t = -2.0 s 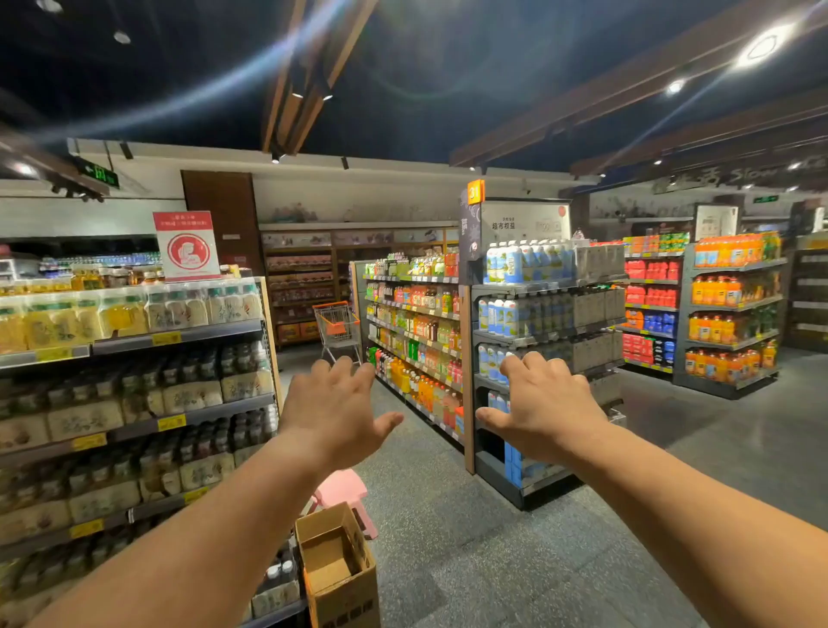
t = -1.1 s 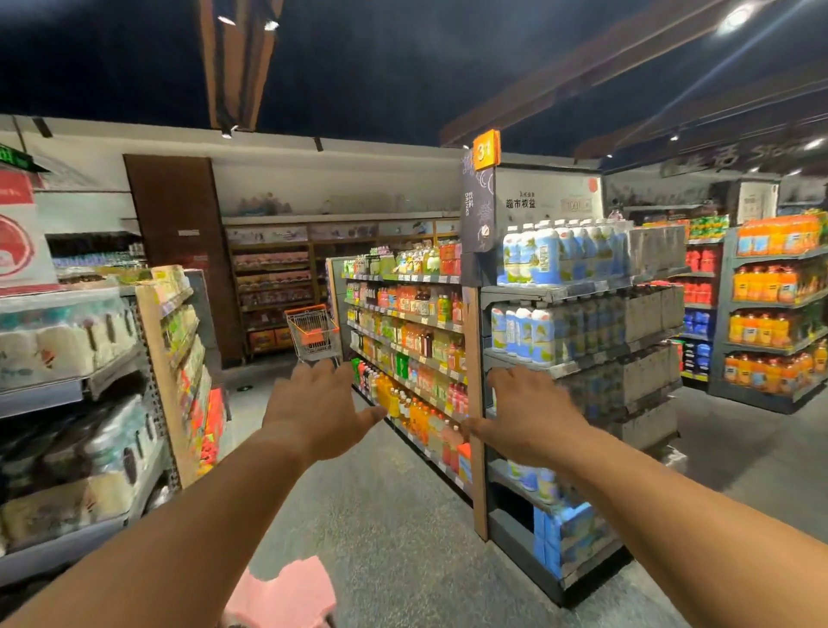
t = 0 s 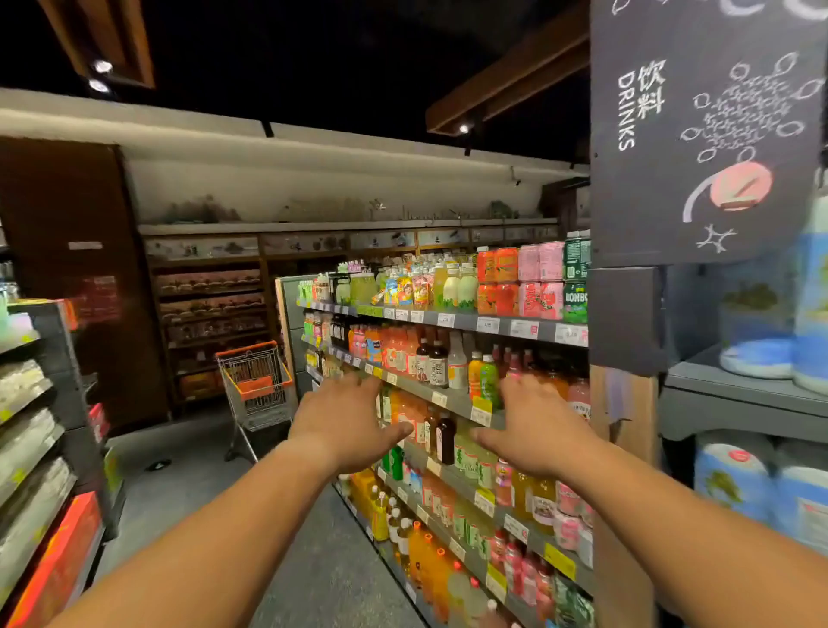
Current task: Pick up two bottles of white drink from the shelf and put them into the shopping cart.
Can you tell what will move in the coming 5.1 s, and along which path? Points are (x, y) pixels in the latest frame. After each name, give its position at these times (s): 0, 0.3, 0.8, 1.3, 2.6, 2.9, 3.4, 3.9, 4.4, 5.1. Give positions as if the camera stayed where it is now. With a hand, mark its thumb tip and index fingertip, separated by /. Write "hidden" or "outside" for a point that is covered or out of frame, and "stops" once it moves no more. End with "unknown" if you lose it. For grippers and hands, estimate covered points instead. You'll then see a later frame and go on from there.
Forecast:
white drink bottle with leaf print: (450, 290) (450, 290) (450, 290) (454, 287) (296, 296) (251, 313) (248, 322) (250, 335) (255, 358) (267, 397)
white drink bottle with leaf print: (467, 290) (467, 290) (467, 290) (469, 288) (316, 298) (268, 316) (261, 323) (262, 336) (267, 360) (276, 396)
left hand: (414, 421)/(378, 376) (409, 334)/(392, 318) (436, 287)/(432, 280) (456, 281)/(452, 278) (303, 295)/(299, 290) (258, 310)/(255, 307) (254, 321)/(251, 318) (254, 334)/(252, 333) (259, 357)/(255, 357) (269, 396)/(265, 396)
right hand: (466, 430)/(498, 389) (432, 345)/(457, 327) (435, 298)/(461, 287) (453, 287)/(479, 277) (305, 297)/(319, 290) (258, 314)/(267, 308) (254, 322)/(258, 321) (255, 335)/(260, 331) (262, 358)/(269, 357) (271, 396)/(277, 394)

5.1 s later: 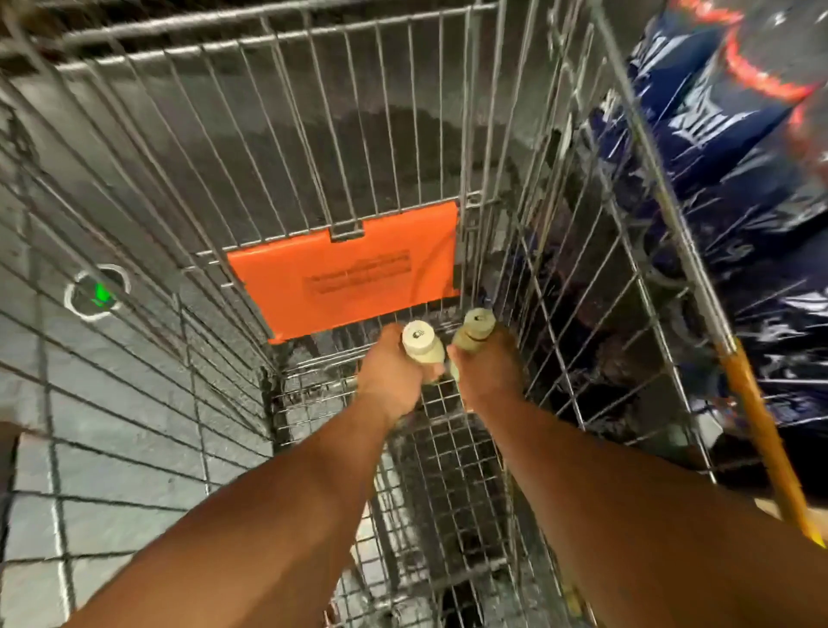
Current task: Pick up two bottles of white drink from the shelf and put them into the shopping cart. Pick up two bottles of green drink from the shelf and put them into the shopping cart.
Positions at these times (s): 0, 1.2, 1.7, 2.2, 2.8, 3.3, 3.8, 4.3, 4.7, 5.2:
white drink bottle with leaf print: (423, 351) (443, 344) stops
white drink bottle with leaf print: (472, 339) (488, 334) stops
left hand: (443, 369)/(415, 333) (398, 367)/(380, 305) unknown
right hand: (449, 350)/(480, 336) (481, 382)/(512, 361) unknown

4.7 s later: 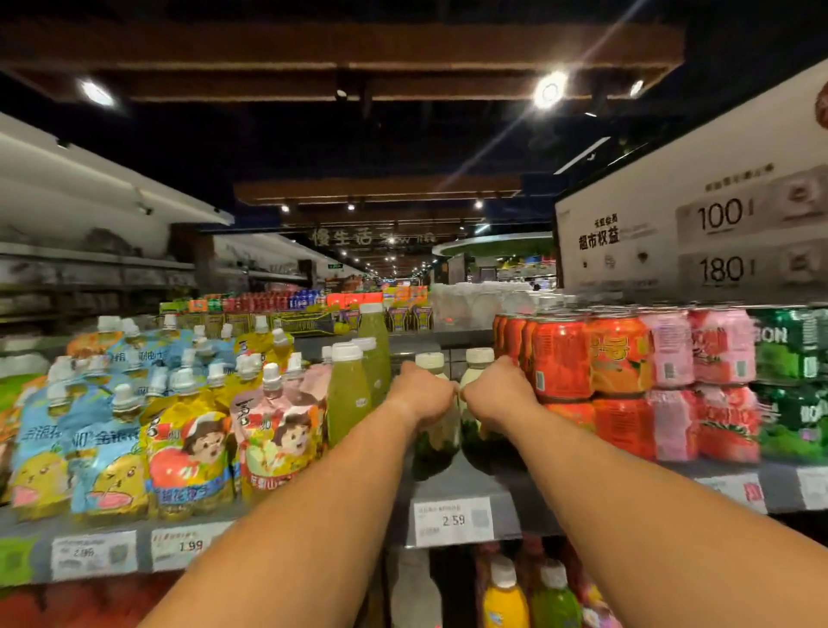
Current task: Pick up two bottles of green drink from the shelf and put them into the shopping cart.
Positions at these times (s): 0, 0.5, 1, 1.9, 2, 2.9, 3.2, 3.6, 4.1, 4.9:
white drink bottle with leaf print: (435, 408) (433, 395) (234, 359) hidden hidden hidden hidden outside outside outside
white drink bottle with leaf print: (480, 401) (477, 395) (326, 350) hidden hidden hidden outside outside outside outside
left hand: (456, 384)/(429, 382) (456, 388)/(431, 379) (269, 343)/(250, 333) unknown
right hand: (462, 386)/(503, 367) (468, 399)/(495, 374) (298, 363)/(348, 317) unknown

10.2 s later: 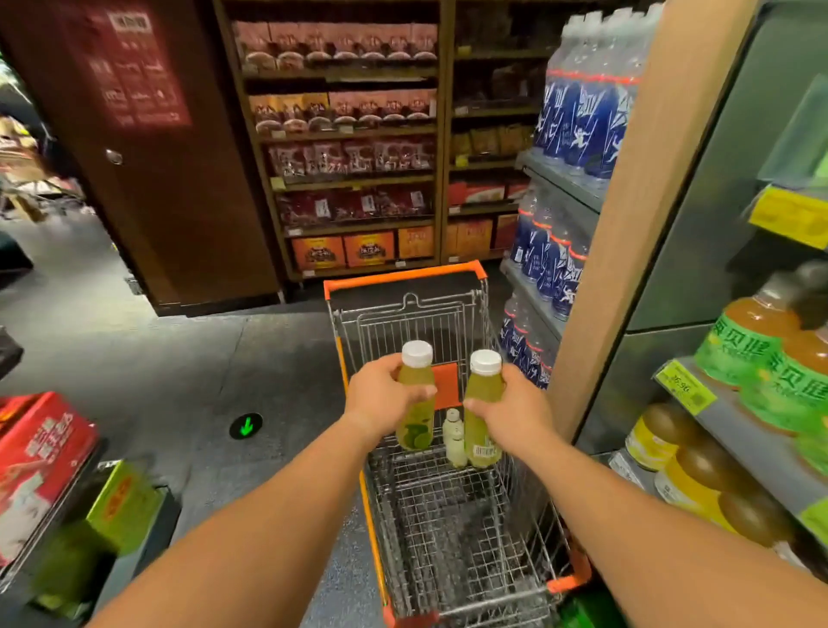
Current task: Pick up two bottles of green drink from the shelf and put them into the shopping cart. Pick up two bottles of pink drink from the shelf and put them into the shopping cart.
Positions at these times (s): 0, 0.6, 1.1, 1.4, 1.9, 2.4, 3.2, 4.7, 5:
green drink bottle with white cap: (415, 396) (406, 418) (414, 445) (413, 444) (414, 438) stops
green drink bottle with white cap: (483, 409) (441, 424) (431, 435) stops
left hand: (438, 391)/(425, 365) (413, 401)/(406, 396) (418, 430)/(413, 422) (421, 428)/(414, 421) (421, 424)/(411, 413) (408, 392)/(404, 377) unknown
right hand: (461, 400)/(480, 379) (433, 414)/(439, 407) (426, 424)/(429, 417) (429, 425)/(439, 417) (427, 420)/(439, 412) (420, 393)/(435, 390) unknown

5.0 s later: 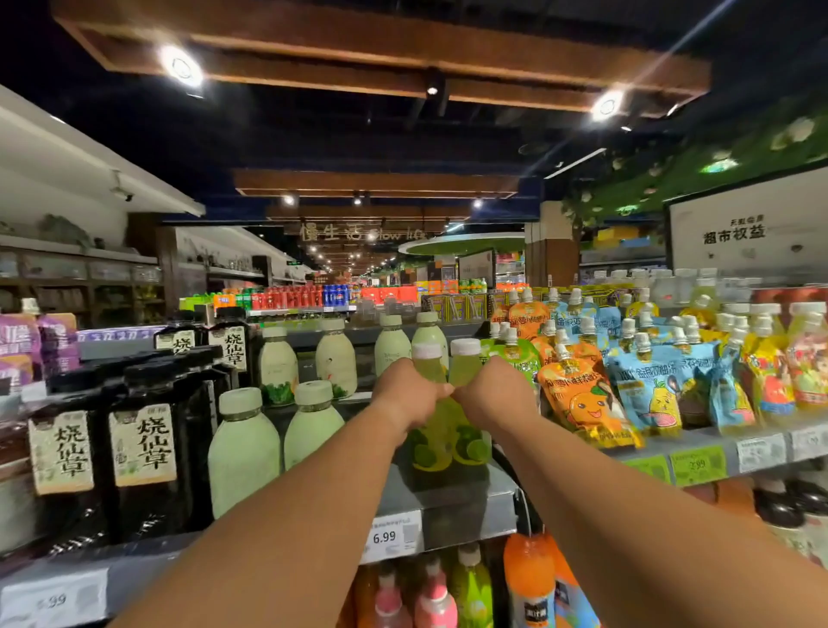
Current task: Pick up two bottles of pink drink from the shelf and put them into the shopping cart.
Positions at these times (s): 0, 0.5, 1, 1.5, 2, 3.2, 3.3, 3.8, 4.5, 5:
green drink bottle with white cap: (430, 407) (414, 394) outside hidden hidden hidden hidden hidden hidden hidden
green drink bottle with white cap: (470, 401) (468, 382) outside hidden hidden hidden hidden hidden hidden hidden
left hand: (453, 386)/(434, 378) (445, 369)/(419, 360) outside unknown
right hand: (455, 389)/(477, 388) (439, 370)/(466, 359) outside unknown

